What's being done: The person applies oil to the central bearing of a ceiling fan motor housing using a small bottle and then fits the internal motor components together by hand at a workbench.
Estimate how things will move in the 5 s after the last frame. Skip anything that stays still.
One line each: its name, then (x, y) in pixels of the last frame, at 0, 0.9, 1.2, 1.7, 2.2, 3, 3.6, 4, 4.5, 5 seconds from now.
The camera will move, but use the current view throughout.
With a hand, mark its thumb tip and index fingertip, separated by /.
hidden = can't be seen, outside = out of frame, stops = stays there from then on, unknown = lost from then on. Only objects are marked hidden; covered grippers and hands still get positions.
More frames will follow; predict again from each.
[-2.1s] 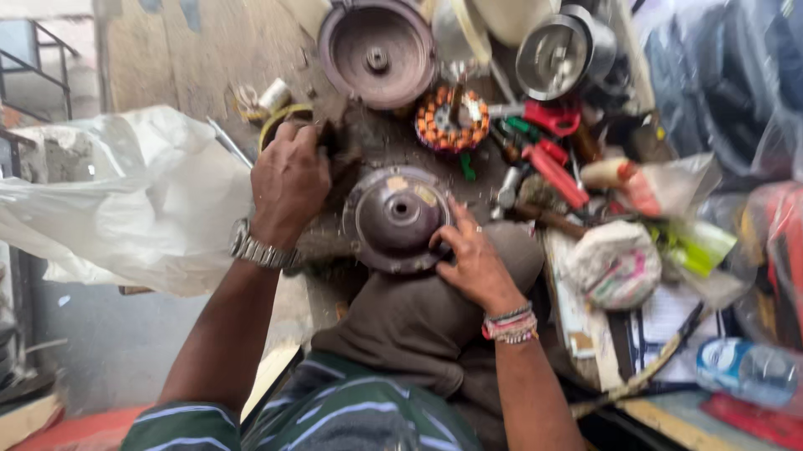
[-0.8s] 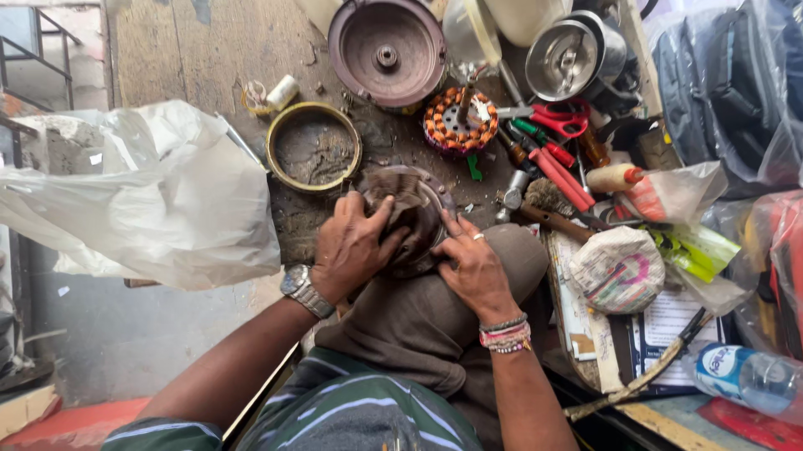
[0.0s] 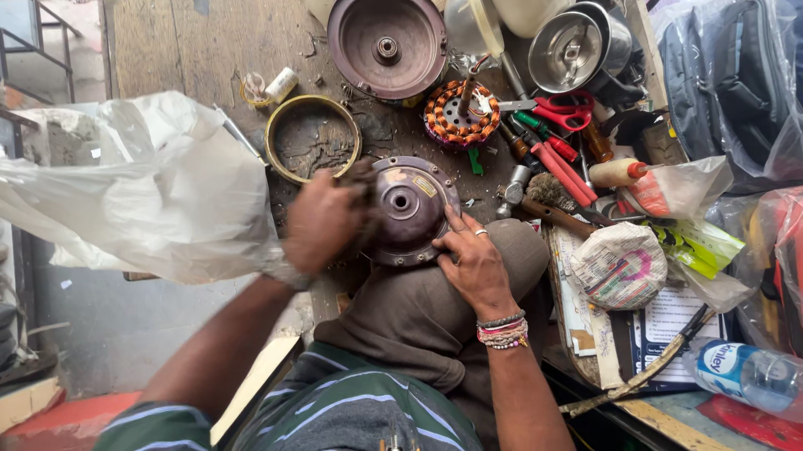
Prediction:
brown cloth rag: (361, 200) (408, 222) (419, 247) (339, 230) (385, 236) (315, 135) (304, 118) (395, 153) (395, 147) (359, 160)
brass ring: (314, 140) (314, 140) (314, 140) (314, 140) (314, 140) (314, 140) (340, 144) (410, 181) (421, 183) (407, 182)
left hand: (366, 206)/(359, 192) (383, 209)/(398, 198) (403, 224)/(413, 210) (373, 199)/(398, 198) (391, 210)/(396, 195) (326, 173)/(322, 163) (330, 127)/(325, 118) (408, 168)/(389, 164) (404, 159)/(398, 159) (364, 156)/(384, 158)
right hand: (442, 258)/(443, 247) (444, 256)/(445, 245) (449, 247)/(447, 220) (439, 256)/(441, 244) (444, 255)/(440, 245) (437, 242)/(438, 221) (444, 233)/(445, 219) (425, 177)/(420, 144) (442, 181)/(446, 138) (462, 174)/(451, 149)

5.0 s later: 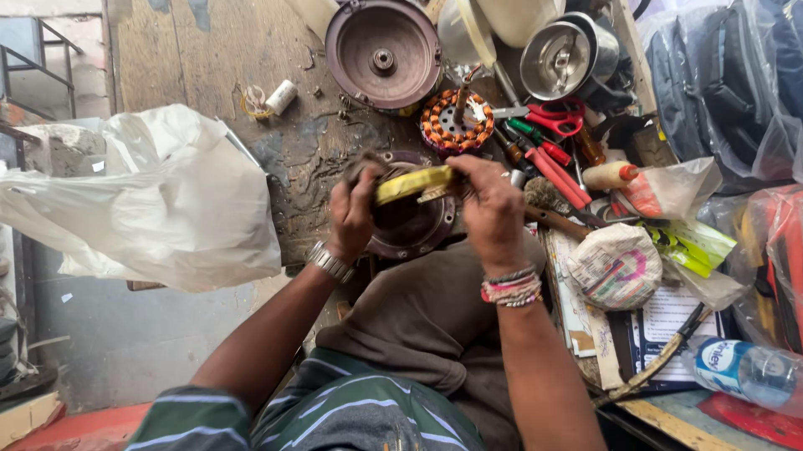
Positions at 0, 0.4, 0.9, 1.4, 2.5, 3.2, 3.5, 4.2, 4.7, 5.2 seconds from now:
brown cloth rag: (364, 169) (410, 142) (387, 146) (395, 145) (368, 147) (436, 207) (383, 178) (311, 138) stops
brass ring: (412, 188) (427, 179) (423, 174) (412, 182) (414, 177) (407, 170) (418, 175) (404, 182) (431, 174) (436, 171)
left hand: (369, 166)/(388, 167) (426, 153)/(414, 154) (393, 158)/(393, 157) (405, 155)/(397, 148) (386, 202)/(382, 173) (432, 230)/(436, 219) (358, 211)/(359, 213) (426, 197)/(427, 143) (425, 188)/(430, 158) (443, 174)/(437, 152)
right hand: (463, 181)/(453, 156) (455, 181)/(437, 150) (467, 176)/(450, 144) (440, 190)/(422, 158) (432, 185)/(435, 153) (440, 186)/(446, 153) (438, 189)/(450, 154) (426, 189)/(420, 156) (458, 194)/(486, 163) (492, 195)/(500, 180)

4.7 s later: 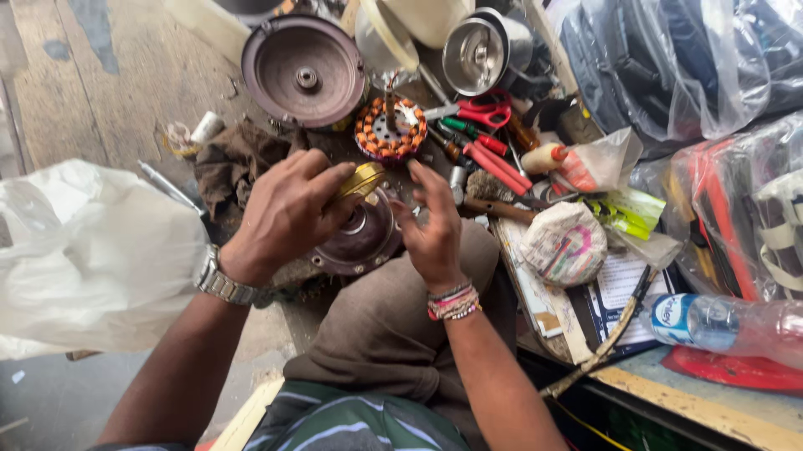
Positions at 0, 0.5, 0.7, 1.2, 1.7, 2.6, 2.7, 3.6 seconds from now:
brass ring: (359, 185) (364, 182) (363, 178) (360, 177) (363, 173) (352, 186) (351, 186) (334, 195)
dark sandpaper piece: (545, 113) (545, 113) (545, 113) (563, 102) (441, 163) (409, 199) (409, 198) (379, 174)
left hand: (355, 201)/(353, 170) (370, 183)/(360, 163) (372, 182)/(360, 166) (367, 171)/(356, 155) (376, 171)/(365, 155) (373, 170)/(356, 157) (374, 169)/(357, 156) (358, 176)/(368, 144)
right hand: (394, 200)/(414, 164) (431, 193)/(435, 177) (550, 104)/(540, 95) (593, 101)/(580, 91) (450, 171)/(480, 133) (412, 205)/(419, 186) (413, 207)/(418, 185) (403, 185)/(397, 173)

